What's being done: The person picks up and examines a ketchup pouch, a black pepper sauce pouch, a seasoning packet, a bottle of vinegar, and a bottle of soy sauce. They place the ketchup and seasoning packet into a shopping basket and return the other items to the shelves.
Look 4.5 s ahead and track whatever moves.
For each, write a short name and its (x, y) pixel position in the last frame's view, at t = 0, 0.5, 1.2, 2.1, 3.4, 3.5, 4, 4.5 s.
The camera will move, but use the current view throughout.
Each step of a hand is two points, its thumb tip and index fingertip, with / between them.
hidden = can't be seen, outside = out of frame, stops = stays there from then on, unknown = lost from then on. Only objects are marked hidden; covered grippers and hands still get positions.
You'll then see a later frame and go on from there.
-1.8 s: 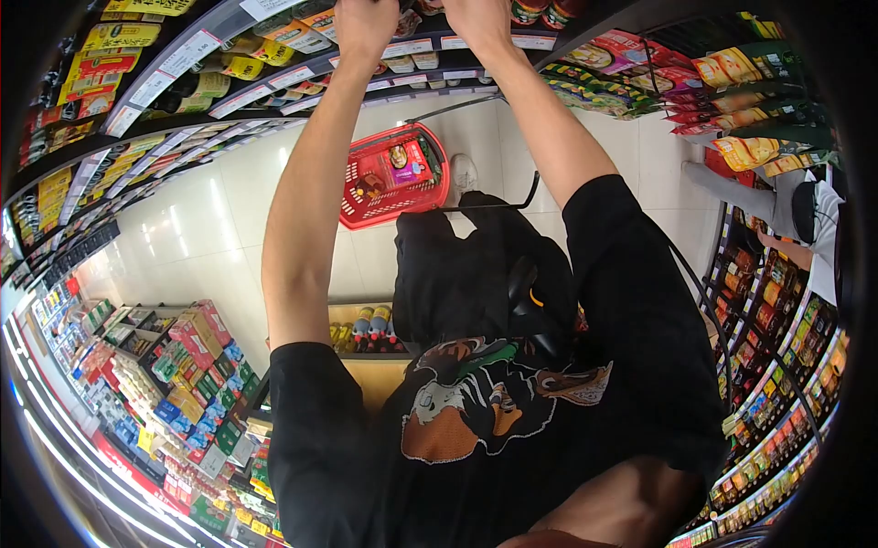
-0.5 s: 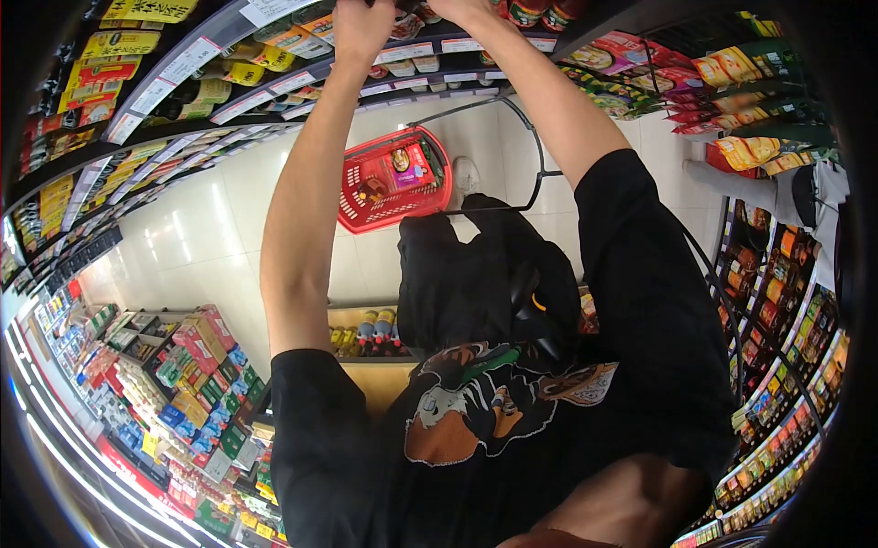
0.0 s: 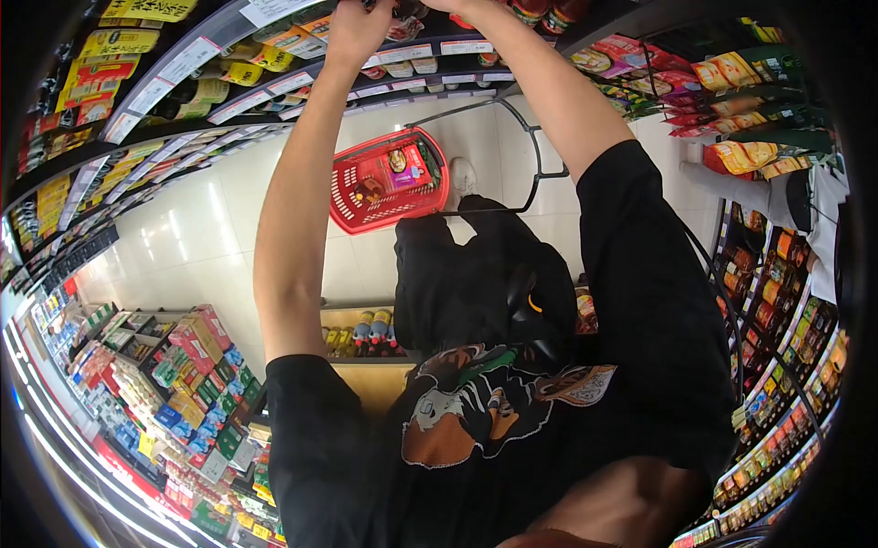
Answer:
left hand: outside outside outside outside (430, 238)/(434, 237) (429, 233)/(433, 233) (411, 209)/(409, 203) (425, 178)/(420, 170)
right hand: outside outside (418, 29)/(436, 2) (406, 19)/(421, 8) (544, 161)/(545, 153) (519, 166)/(518, 159) (417, 204)/(415, 204) (417, 195)/(414, 192)

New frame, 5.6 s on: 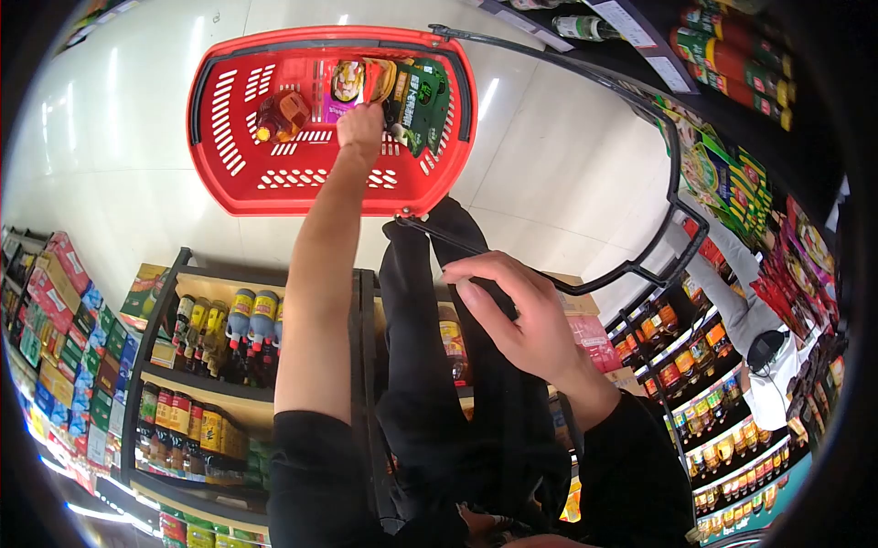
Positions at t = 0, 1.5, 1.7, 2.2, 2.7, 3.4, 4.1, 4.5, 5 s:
red and purple seasoning packet: (351, 88) hidden outside hidden hidden hidden hidden (708, 523) (771, 408)
right hand: (468, 289)/(460, 271) outside outside outside unknown

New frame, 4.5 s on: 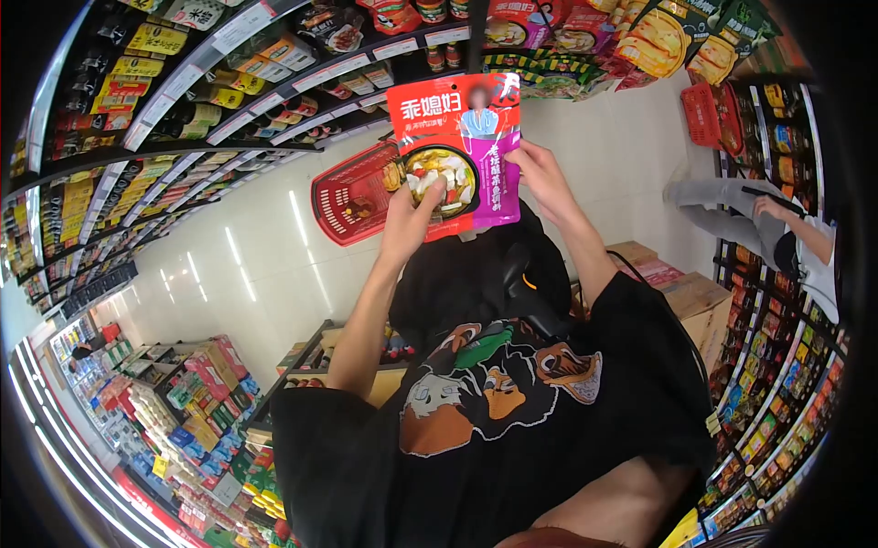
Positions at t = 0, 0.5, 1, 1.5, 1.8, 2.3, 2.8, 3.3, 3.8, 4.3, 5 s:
red and purple seasoning packet: (457, 155) (536, 97) (544, 80) (543, 79) (543, 77) (534, 57) (525, 37) stops
left hand: (441, 181)/(444, 178) (503, 95)/(503, 106) (515, 73)/(514, 85) (514, 71)/(512, 82) (513, 70)/(512, 81) (506, 51)/(506, 64) (494, 32)/(487, 41) (503, 81)/(498, 80) (409, 246)/(415, 245) (379, 240)/(384, 239) (407, 182)/(403, 191)
right hand: (506, 151)/(493, 147) (578, 89)/(564, 98) (580, 71)/(569, 82) (580, 65)/(566, 74) (579, 66)/(566, 74) (570, 45)/(558, 54) (556, 28)/(547, 35) (560, 49)/(557, 51) (452, 152)/(446, 162) (366, 187)/(362, 195) (389, 178)/(385, 188)

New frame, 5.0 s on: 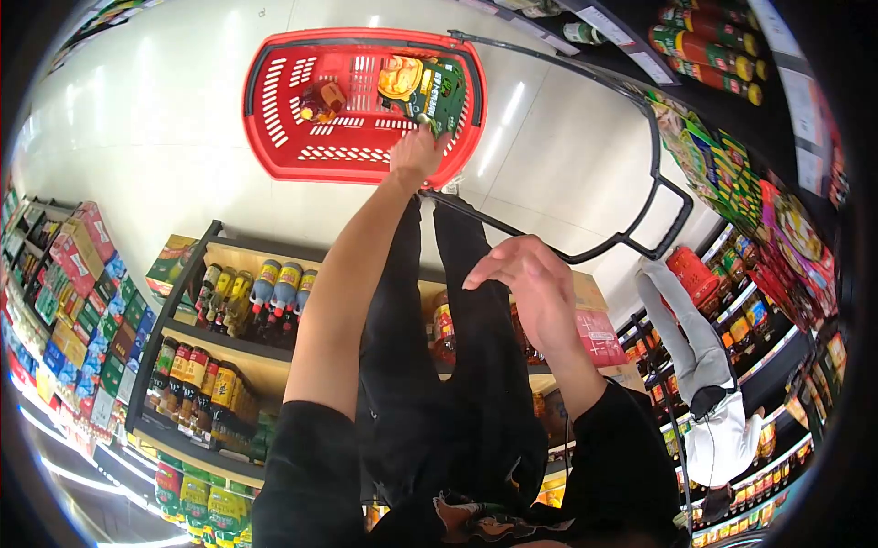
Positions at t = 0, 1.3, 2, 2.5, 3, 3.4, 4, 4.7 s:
green duck soup seasoning packet: (421, 90) (375, 161) outside outside (695, 448) (787, 402) (812, 344) (766, 382)
left hand: (450, 134)/(428, 135) (374, 204)/(362, 208) unknown
right hand: (529, 256)/(494, 256) (456, 311)/(468, 272) unknown

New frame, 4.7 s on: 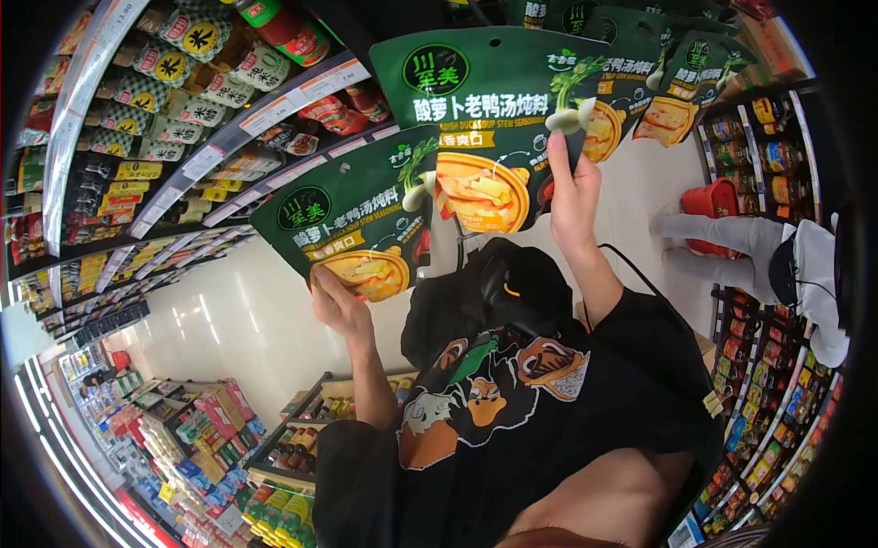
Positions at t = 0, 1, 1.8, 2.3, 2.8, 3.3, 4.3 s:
green duck soup seasoning packet: (355, 223) (359, 216) (389, 168) (471, 153) (463, 126) (438, 103) (440, 95)
green duck soup seasoning packet: (487, 126) (448, 48) (449, 16) stops
left hand: (318, 272)/(339, 266) (323, 270)/(343, 260) (339, 212)/(361, 209) (399, 186)/(412, 186) (402, 166)/(417, 165) (380, 118)/(398, 118) (401, 118)/(418, 114)
right hand: (556, 137)/(541, 156) (504, 64)/(488, 79) (506, 135)/(505, 121) (529, 133)/(516, 134) (525, 89)/(512, 95) (502, 53)/(486, 60) (460, 41)/(492, 12)

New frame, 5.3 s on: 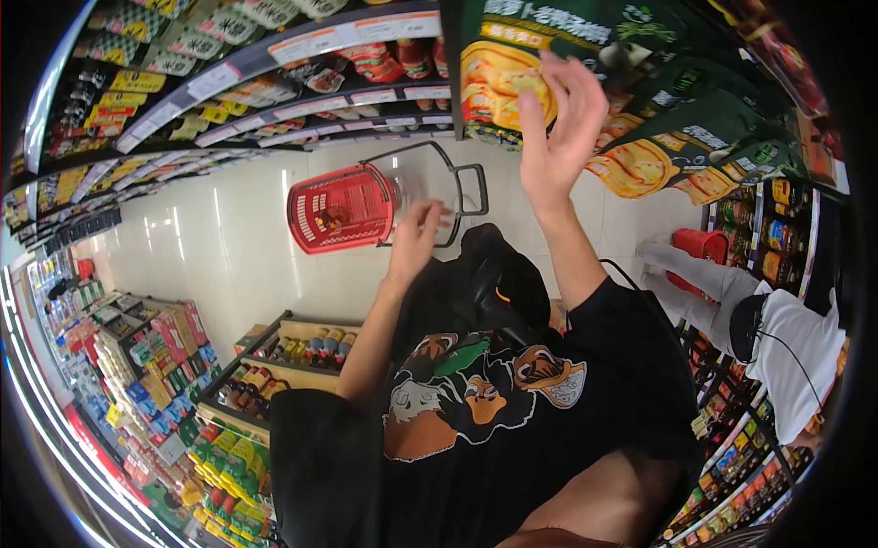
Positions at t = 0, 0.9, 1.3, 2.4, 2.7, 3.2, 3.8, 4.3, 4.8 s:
amber bottle with yellow label: (331, 218) (331, 218) (331, 218) (319, 221) (287, 242) (232, 276) (246, 289) (203, 295) (194, 303)
left hand: (437, 208)/(442, 207) (326, 268)/(328, 266) (328, 232)/(327, 232) (312, 226)/(306, 231) (273, 256)/(265, 262) (196, 297)/(197, 314) (231, 330)/(223, 277) (199, 327)/(193, 293) (176, 323)/(183, 304)
right hand: (519, 96)/(572, 65) (286, 282)/(285, 279) (297, 251)/(295, 249) (320, 244)/(319, 240) (292, 261)/(291, 256) (238, 308)/(234, 295) (226, 288)/(241, 305) (171, 291)/(187, 310) (172, 304)/(182, 309)

